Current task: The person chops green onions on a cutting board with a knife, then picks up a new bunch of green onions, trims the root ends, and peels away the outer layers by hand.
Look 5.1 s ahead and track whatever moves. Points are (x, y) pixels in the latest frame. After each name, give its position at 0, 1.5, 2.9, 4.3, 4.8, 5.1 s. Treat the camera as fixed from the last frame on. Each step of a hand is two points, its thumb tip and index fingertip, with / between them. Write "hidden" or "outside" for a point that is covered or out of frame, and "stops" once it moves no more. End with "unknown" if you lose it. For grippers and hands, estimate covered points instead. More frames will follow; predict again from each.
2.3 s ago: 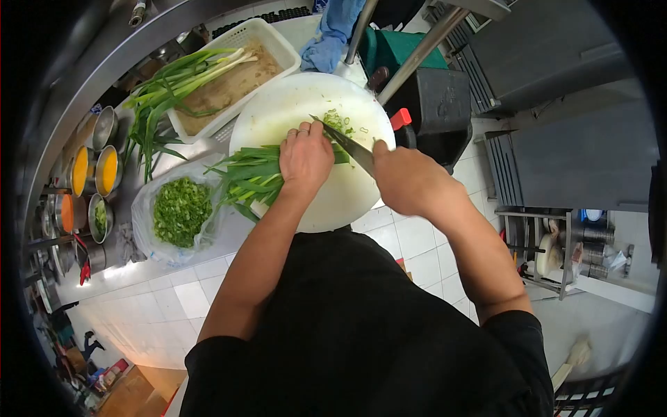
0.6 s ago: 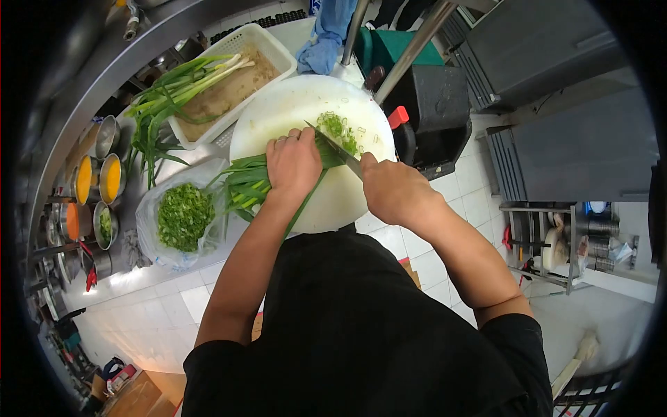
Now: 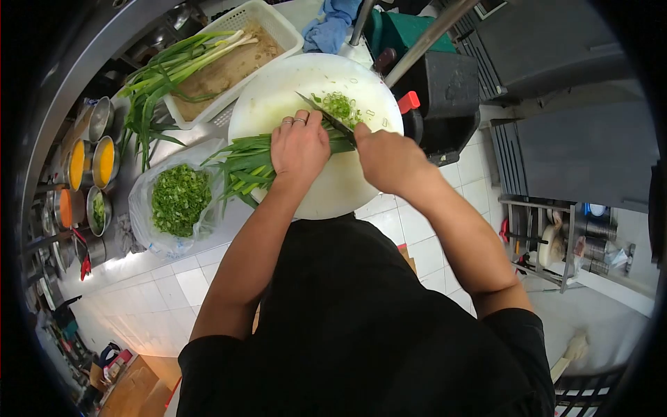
kitchen knife: (340, 126) (340, 131) (349, 138) (338, 135) (329, 130) (329, 129)
right hand: (375, 156)/(373, 148) (378, 162)/(375, 152) (389, 169)/(385, 157) (378, 164)/(376, 155) (365, 156)/(363, 148) (365, 155)/(363, 146)

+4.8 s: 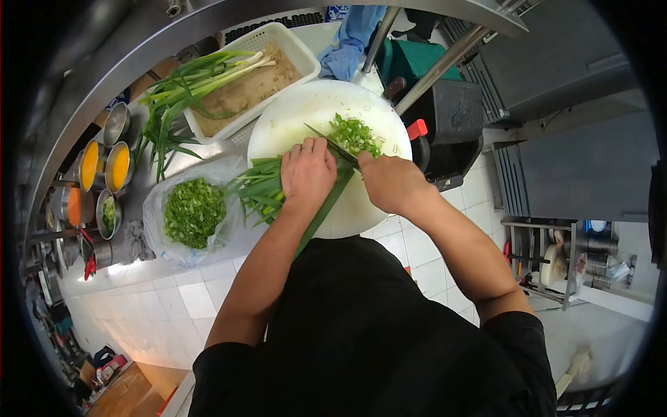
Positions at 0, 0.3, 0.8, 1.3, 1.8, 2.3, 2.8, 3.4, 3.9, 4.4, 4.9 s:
kitchen knife: (346, 155) (346, 154) (350, 161) (355, 162) (362, 157) (345, 149) (356, 158) (357, 156) (345, 146) (354, 160) (346, 157)
right hand: (378, 180)/(376, 172) (378, 179)/(376, 171) (380, 186)/(378, 181) (389, 187)/(385, 178) (398, 186)/(395, 174) (376, 173)/(374, 165) (391, 184)/(390, 175) (390, 180)/(389, 172) (378, 164)/(376, 155) (393, 185)/(390, 177) (380, 178)/(380, 171)

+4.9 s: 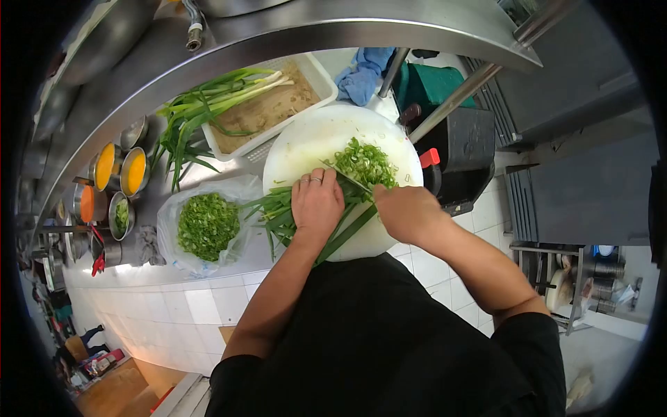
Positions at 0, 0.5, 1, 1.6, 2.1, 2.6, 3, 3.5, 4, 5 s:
kitchen knife: (360, 187) (359, 183) (351, 178) (363, 175) (371, 178) (376, 172) (380, 178) (372, 189) (373, 185) (372, 195)
left hand: (331, 183)/(330, 179) (331, 184)/(329, 182) (331, 181)/(329, 179) (335, 182)/(318, 158) (335, 194)/(328, 172) (363, 213)/(335, 168) (342, 200)/(329, 169) (336, 182)/(330, 173) (335, 181)/(331, 181) (337, 185)/(335, 182)
right hand: (391, 209)/(391, 202) (396, 206)/(395, 199) (384, 199)/(382, 192) (384, 194)/(388, 182) (393, 198)/(390, 181) (396, 196)/(395, 171) (402, 201)/(402, 180) (396, 209)/(395, 198) (402, 210)/(404, 199) (403, 214)/(404, 206)

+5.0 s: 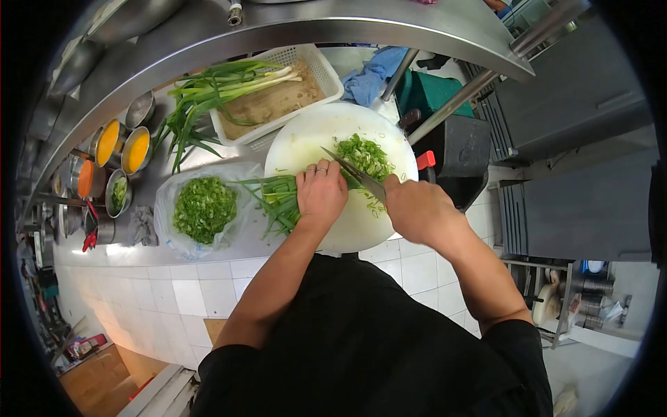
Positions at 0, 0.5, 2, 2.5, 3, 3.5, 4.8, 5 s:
kitchen knife: (370, 185) (353, 171) (366, 185) (361, 182) (354, 175) (348, 175) (344, 172) (350, 181)
right hand: (399, 203)/(400, 197) (381, 193)/(381, 186) (396, 206)/(396, 199) (387, 199)/(388, 193) (384, 190)/(383, 184) (374, 194)/(373, 186) (374, 193)/(373, 184) (378, 203)/(378, 194)

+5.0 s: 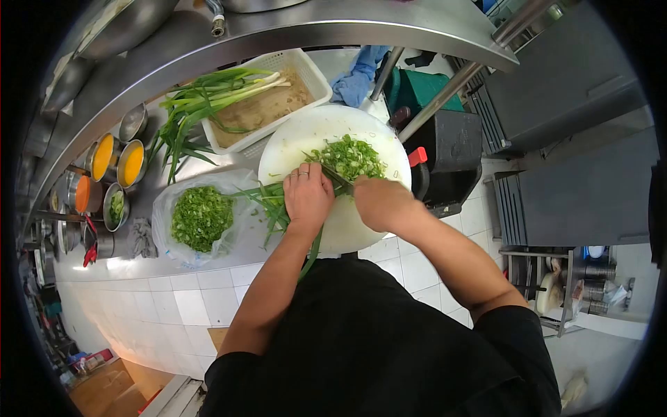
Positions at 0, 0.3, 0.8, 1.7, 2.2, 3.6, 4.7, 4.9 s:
kitchen knife: (342, 181) (353, 172) (345, 178) (349, 180) (337, 172) (344, 184) stops
right hand: (371, 202)/(371, 192) (380, 195)/(381, 182) (374, 200)/(372, 192) (381, 199)/(378, 190) (367, 188)/(365, 183) (375, 202)/(371, 195) (379, 196)/(377, 188) (380, 205)/(379, 195)

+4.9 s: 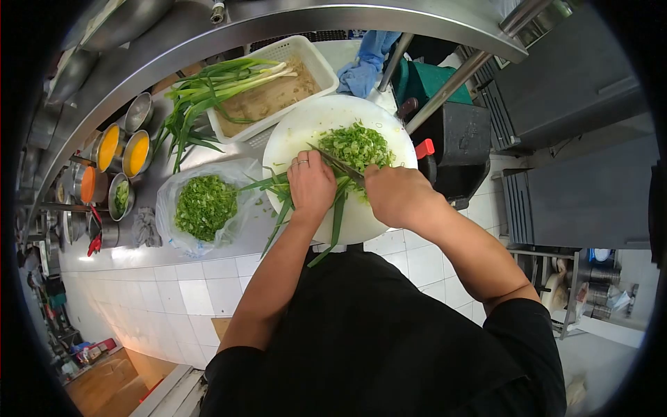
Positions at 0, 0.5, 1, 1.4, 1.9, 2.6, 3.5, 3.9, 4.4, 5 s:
kitchen knife: (351, 172) (351, 173) (346, 173) (337, 164) (347, 172) (345, 177) (345, 177) (339, 175) (335, 165) (331, 169)
bunch of green onion leaves: (295, 188) (301, 190) (297, 191) (296, 191) (296, 192) (296, 193) (295, 196) (294, 198) (296, 195) (291, 201)
left hand: (321, 164)/(318, 160) (315, 169)/(314, 163) (315, 170)/(314, 166) (316, 168)/(315, 165) (317, 169)/(314, 166) (316, 170)/(312, 165) (314, 171)/(310, 168) (315, 171)/(310, 167) (314, 169)/(309, 162) (310, 173)/(308, 166)
right hand: (385, 196)/(383, 186) (382, 196)/(380, 188) (375, 193)/(374, 186) (364, 182)/(364, 175) (376, 188)/(375, 181) (375, 188)/(376, 181) (372, 189)/(380, 182) (362, 192)/(368, 184) (353, 177)/(365, 168) (360, 186)/(360, 177)

